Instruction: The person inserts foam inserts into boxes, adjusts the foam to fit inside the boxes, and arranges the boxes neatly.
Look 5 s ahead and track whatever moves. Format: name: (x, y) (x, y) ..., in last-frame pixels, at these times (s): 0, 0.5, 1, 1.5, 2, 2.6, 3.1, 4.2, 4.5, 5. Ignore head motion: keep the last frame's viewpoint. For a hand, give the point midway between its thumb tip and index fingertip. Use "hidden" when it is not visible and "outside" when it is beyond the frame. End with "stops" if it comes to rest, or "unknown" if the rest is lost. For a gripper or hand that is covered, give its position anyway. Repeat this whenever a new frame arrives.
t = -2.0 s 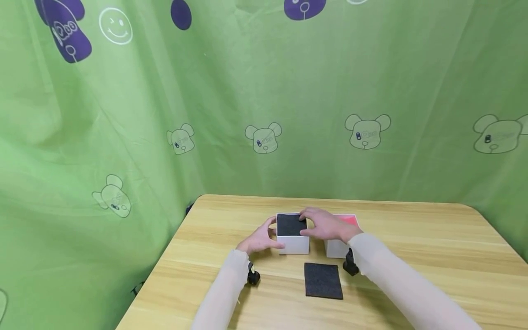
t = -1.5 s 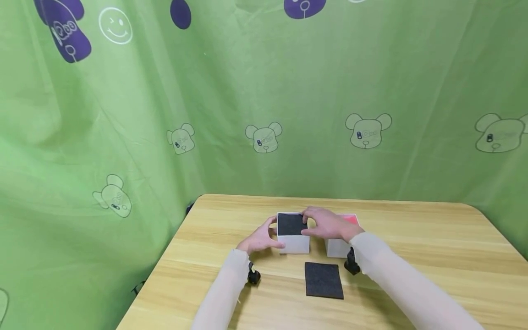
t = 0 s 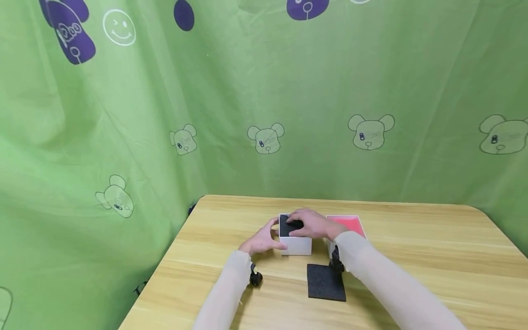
right hand: (301, 227) (299, 227) (299, 227) (311, 224) (327, 230) (334, 264) (334, 280) (334, 280) (334, 279) (336, 276)

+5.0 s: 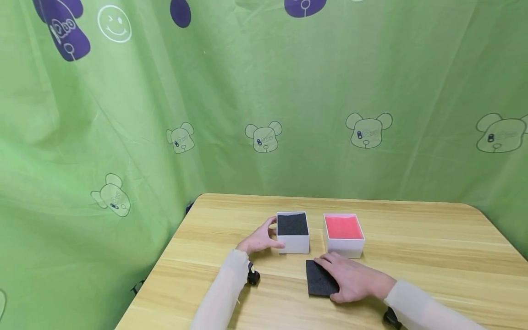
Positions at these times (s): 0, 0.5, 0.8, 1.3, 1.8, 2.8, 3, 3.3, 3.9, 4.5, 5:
black square foam insert: (323, 279) (319, 273) (317, 266) (313, 247) (306, 232) (299, 223) (298, 223) (295, 223) stops
right hand: (334, 274) (331, 268) (329, 262) (326, 243) (320, 231) (313, 221) (312, 222) (309, 222) (305, 221) (299, 221) (299, 222)

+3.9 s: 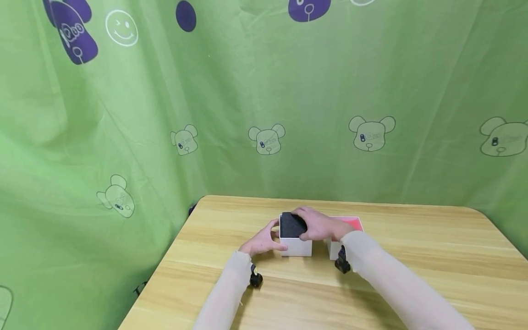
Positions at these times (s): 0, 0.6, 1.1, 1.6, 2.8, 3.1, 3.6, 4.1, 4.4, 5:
right hand: (307, 224) (302, 223) (302, 224) (301, 225) (307, 226) (312, 226) (311, 227) (321, 226) stops

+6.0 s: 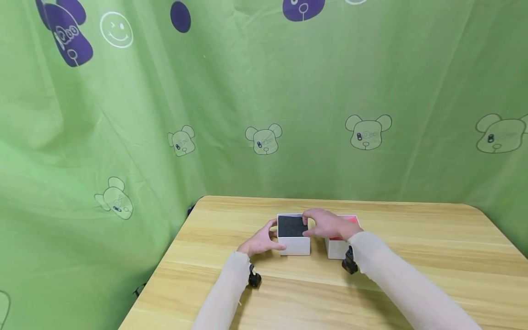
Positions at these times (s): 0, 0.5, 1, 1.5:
right hand: (316, 229) (316, 231) (310, 227) (305, 228)

